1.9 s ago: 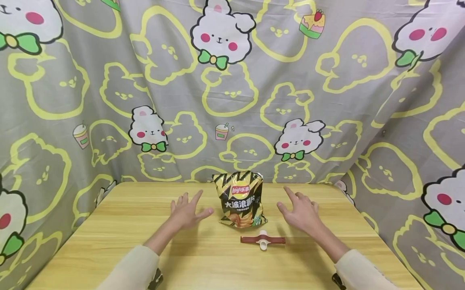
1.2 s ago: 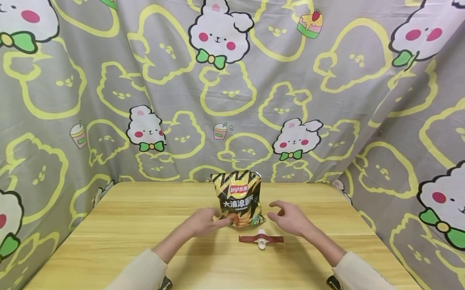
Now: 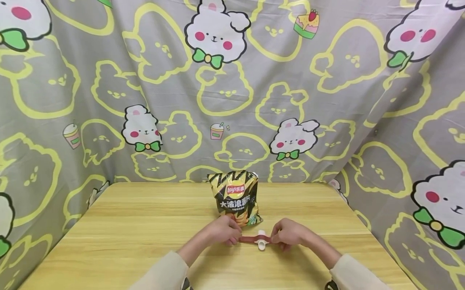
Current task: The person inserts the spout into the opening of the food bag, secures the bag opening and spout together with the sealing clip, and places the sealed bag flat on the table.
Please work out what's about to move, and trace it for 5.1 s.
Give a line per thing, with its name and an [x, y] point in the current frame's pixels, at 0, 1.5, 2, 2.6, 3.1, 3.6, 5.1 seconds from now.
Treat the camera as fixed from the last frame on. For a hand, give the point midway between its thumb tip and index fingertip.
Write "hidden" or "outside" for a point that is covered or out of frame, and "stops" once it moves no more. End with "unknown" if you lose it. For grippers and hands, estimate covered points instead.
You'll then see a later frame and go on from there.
white plastic spout: [262, 240] [260, 236] [261, 233] [260, 232] [262, 231] [261, 231] [265, 216]
left hand: [241, 237] [241, 236] [242, 236] [240, 235] [241, 233] [244, 235] [242, 226]
right hand: [274, 246] [261, 241] [259, 234] [259, 233] [260, 234] [262, 235] [267, 215]

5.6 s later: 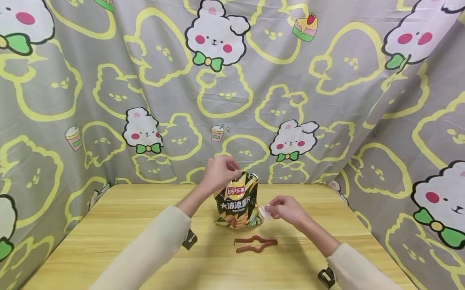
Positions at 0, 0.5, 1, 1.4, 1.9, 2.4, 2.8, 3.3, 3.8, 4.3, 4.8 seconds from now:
white plastic spout: [265, 211] [267, 205] [261, 174] [256, 171] [255, 174] stops
right hand: [268, 210] [269, 203] [263, 172] [259, 167] [258, 170] [258, 175] [255, 175] [255, 176] [257, 175] [267, 193] [264, 231]

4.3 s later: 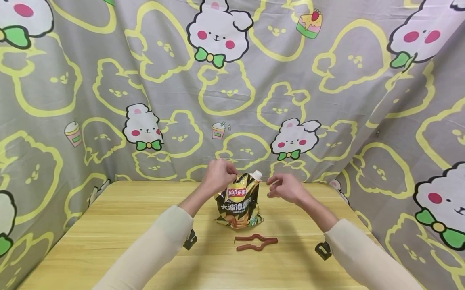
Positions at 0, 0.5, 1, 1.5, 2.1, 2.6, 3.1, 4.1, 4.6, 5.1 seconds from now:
red sealing clip: [256, 242] [256, 242] [256, 241] [256, 239] [257, 240] [259, 237] [266, 219] [278, 191] [272, 188] [262, 184]
right hand: [268, 192] [265, 230] [269, 246] [267, 247] [268, 247] [272, 242] [279, 224] [292, 200] [285, 197] [274, 193]

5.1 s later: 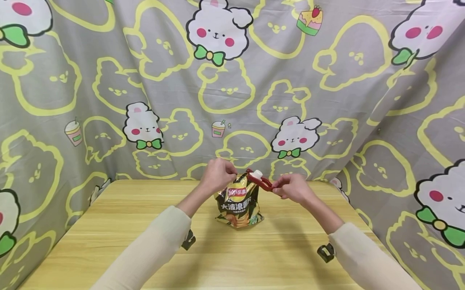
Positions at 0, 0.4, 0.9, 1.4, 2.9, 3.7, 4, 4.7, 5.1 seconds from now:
red sealing clip: [262, 182] [256, 178] [253, 177] [253, 177] [253, 180] [253, 178] stops
left hand: [236, 176] [236, 176] [236, 178] [237, 177] [243, 173] [242, 171] [224, 167] [215, 197] [219, 203]
right hand: [274, 191] [268, 187] [263, 183] [263, 184] [263, 185] [262, 184] [263, 186] [264, 188] [261, 197]

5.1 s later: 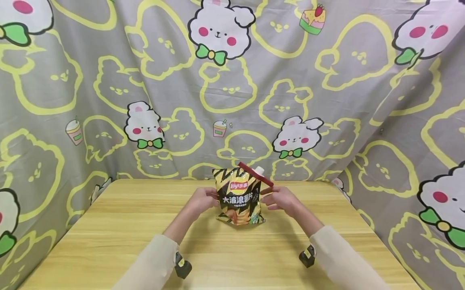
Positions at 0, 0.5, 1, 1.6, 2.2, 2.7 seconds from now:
black and yellow chip bag: [239, 197] [239, 196] [240, 195] [239, 198] [238, 206] [237, 211]
red sealing clip: [256, 175] [256, 174] [256, 173] [255, 174] [253, 184] [251, 192]
white plastic spout: [259, 171] [260, 169] [259, 169] [257, 170] [255, 181] [253, 189]
right hand: [262, 198] [259, 203] [259, 203] [258, 203] [257, 210] [256, 213]

